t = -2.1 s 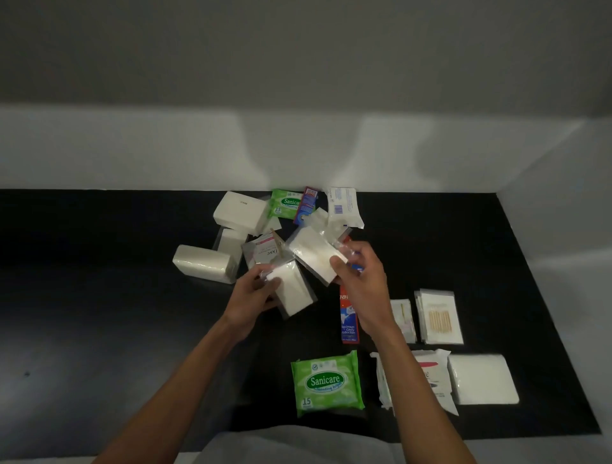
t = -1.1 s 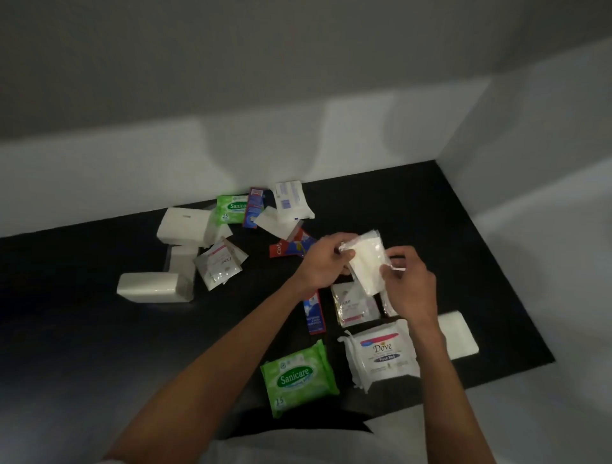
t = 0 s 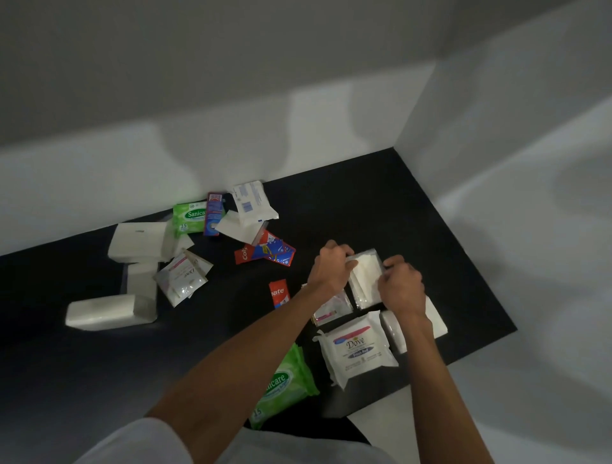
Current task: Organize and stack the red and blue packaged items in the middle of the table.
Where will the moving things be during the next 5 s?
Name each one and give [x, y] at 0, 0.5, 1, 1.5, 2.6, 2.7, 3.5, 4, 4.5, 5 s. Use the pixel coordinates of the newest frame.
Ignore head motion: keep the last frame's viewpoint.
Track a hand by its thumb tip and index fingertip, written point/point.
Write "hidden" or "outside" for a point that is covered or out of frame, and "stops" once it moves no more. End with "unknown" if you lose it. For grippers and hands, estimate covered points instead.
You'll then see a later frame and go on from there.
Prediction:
red and blue Colgate sachet: [252, 254] [252, 254] [250, 254] [247, 270] [244, 292] stops
red and blue Colgate sachet: [276, 249] [276, 249] [276, 249] [276, 249] [267, 258] [266, 257] [256, 260] [273, 255] [270, 254] [276, 283]
left hand: [354, 261]/[351, 251] [277, 248]/[278, 237] [250, 269]/[252, 256] [242, 268]/[244, 262] [238, 295]/[236, 277] [236, 295]/[234, 278] [233, 282]/[229, 267] [252, 306]/[241, 271] stops
right hand: [384, 276]/[385, 264] [336, 246]/[336, 239] [269, 263]/[264, 242] [252, 276]/[253, 263] [278, 264]/[284, 243] [272, 264]/[278, 246] [264, 261]/[263, 251] [249, 284]/[250, 276] [278, 263]/[281, 246] [280, 285]/[280, 279]

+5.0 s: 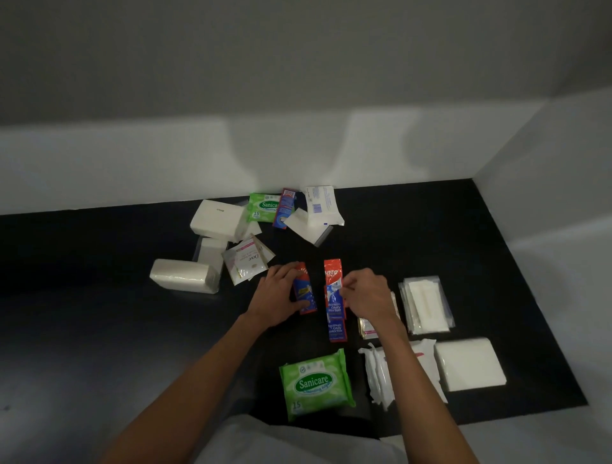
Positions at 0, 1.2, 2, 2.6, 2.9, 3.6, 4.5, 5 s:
red and blue Colgate sachet: [304, 288] [318, 315] stops
red and blue Colgate sachet: [334, 286] [334, 309] stops
white Dove wipes pack: [323, 206] [323, 206] [323, 206] [322, 203] [327, 211] [333, 234] [410, 320] [410, 364]
white packet in clear plastic sleeve: [307, 227] [307, 227] [307, 227] [314, 223] [310, 265] stops
left hand: [306, 304]/[302, 269] [322, 331]/[320, 292] [312, 300]/[310, 274] [314, 221]/[308, 221] [322, 230]/[309, 222] [322, 235]/[308, 221] [402, 309]/[386, 302] [396, 350]/[391, 343]
right hand: [337, 290]/[339, 284] [331, 306]/[344, 295] [335, 273]/[344, 266] [335, 225]/[342, 216] [335, 225]/[343, 223] [358, 209]/[347, 212] [435, 317]/[444, 306] [435, 357]/[438, 352]

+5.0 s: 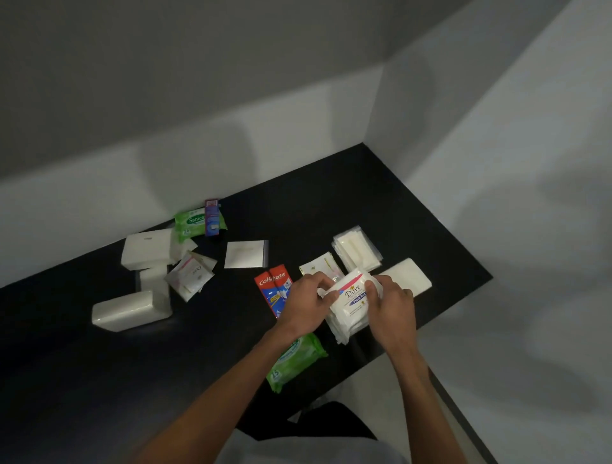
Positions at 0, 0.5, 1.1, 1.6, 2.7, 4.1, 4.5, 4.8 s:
white packet in clear plastic sleeve: [246, 255] [246, 255] [246, 255] [246, 255] [251, 252] [348, 221] [358, 238] [357, 243]
left hand: [338, 291]/[333, 287] [320, 289]/[323, 281] [348, 319]/[342, 290] [347, 329]/[343, 294] [246, 255]/[249, 229] [332, 214]/[329, 208] [343, 228]/[341, 215] [340, 232]/[344, 226]
right hand: [368, 283]/[372, 281] [370, 287]/[372, 283] [371, 298]/[375, 281] [359, 307]/[364, 285] [311, 264]/[305, 263] [360, 230]/[367, 215] [371, 240]/[373, 230] [370, 243]/[370, 234]

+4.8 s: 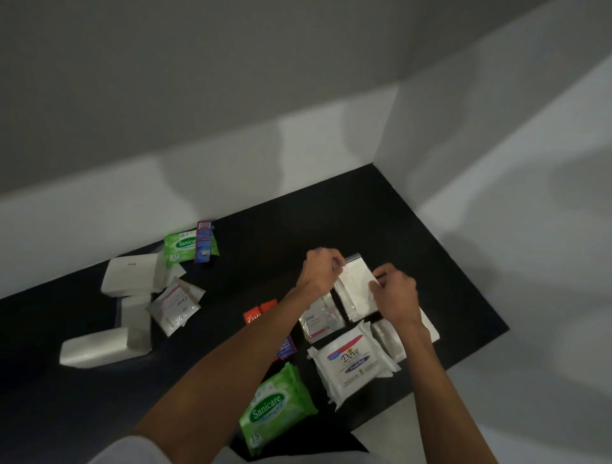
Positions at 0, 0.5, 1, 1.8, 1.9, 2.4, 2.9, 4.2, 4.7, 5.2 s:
red and blue Colgate sachet: [203, 241] [203, 241] [203, 241] [203, 241] [201, 241] [216, 273] [228, 317] [224, 345] [215, 349] [215, 349]
left hand: [340, 269]/[344, 263] [343, 285]/[342, 266] [303, 262]/[303, 248] [205, 263]/[206, 246] [206, 253]/[207, 248] [215, 253]/[218, 246] [241, 315]/[236, 307] [253, 331]/[246, 307] [180, 299]/[199, 271] [184, 298]/[192, 284]
right hand: [372, 283]/[373, 273] [370, 287]/[369, 280] [376, 276]/[372, 269] [267, 284]/[264, 275] [267, 285]/[263, 277] [242, 273]/[245, 257] [253, 307]/[255, 295] [264, 328]/[268, 295] [232, 306]/[238, 287] [232, 305]/[236, 294]

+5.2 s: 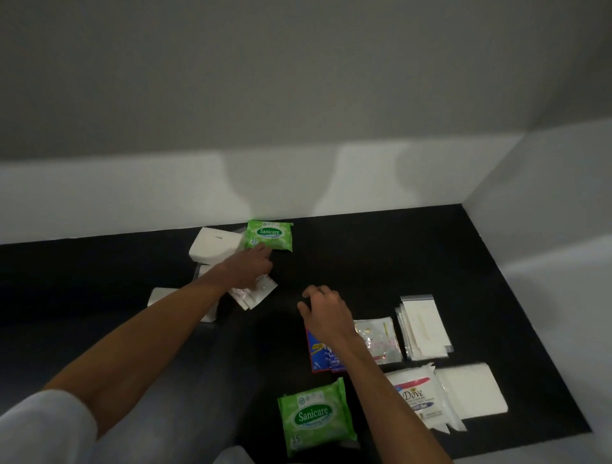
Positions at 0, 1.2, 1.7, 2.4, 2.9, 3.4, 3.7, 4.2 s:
bunch of Dove sachets: [253, 289] [347, 293] [373, 304] [377, 336] [376, 340] [376, 342] [373, 341] [374, 336]
left hand: [254, 283]/[263, 272] [332, 302]/[325, 268] [358, 307]/[356, 290] [361, 331]/[365, 314] [362, 328]/[364, 306] [369, 346]/[372, 319] [360, 331]/[363, 314] [266, 250]/[261, 231]
right hand: [300, 304]/[304, 294] [363, 299]/[364, 281] [391, 307]/[390, 297] [392, 324]/[391, 310] [386, 328]/[381, 311] [380, 346]/[371, 323] [381, 338]/[371, 317] [303, 265]/[307, 254]

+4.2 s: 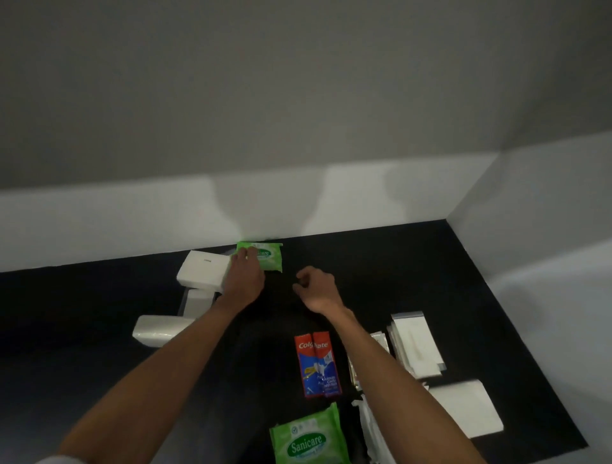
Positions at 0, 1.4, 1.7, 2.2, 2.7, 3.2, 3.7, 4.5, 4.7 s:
green Sanicare wipes pack: [261, 255] [287, 282] [294, 343] [300, 434] [303, 447] [303, 449] [298, 449] [308, 449] [308, 449]
plastic-wrapped white tissue pack: [163, 330] [163, 330] [163, 330] [163, 330] [163, 330] [163, 330] [163, 330] [170, 332] [176, 334]
left hand: [256, 273]/[251, 254] [276, 291]/[260, 271] [281, 358]/[265, 321] [287, 450]/[274, 410] [292, 463]/[281, 426] outside/[281, 428] [243, 450]/[240, 413] [152, 356]/[143, 316] [152, 347]/[151, 316]
right hand: [294, 287]/[298, 276] [299, 284]/[308, 273] [306, 345]/[323, 329] [312, 445]/[339, 415] [316, 460]/[337, 429] [312, 463]/[318, 436] [312, 462]/[313, 440] [180, 362]/[207, 321] [180, 349]/[201, 320]

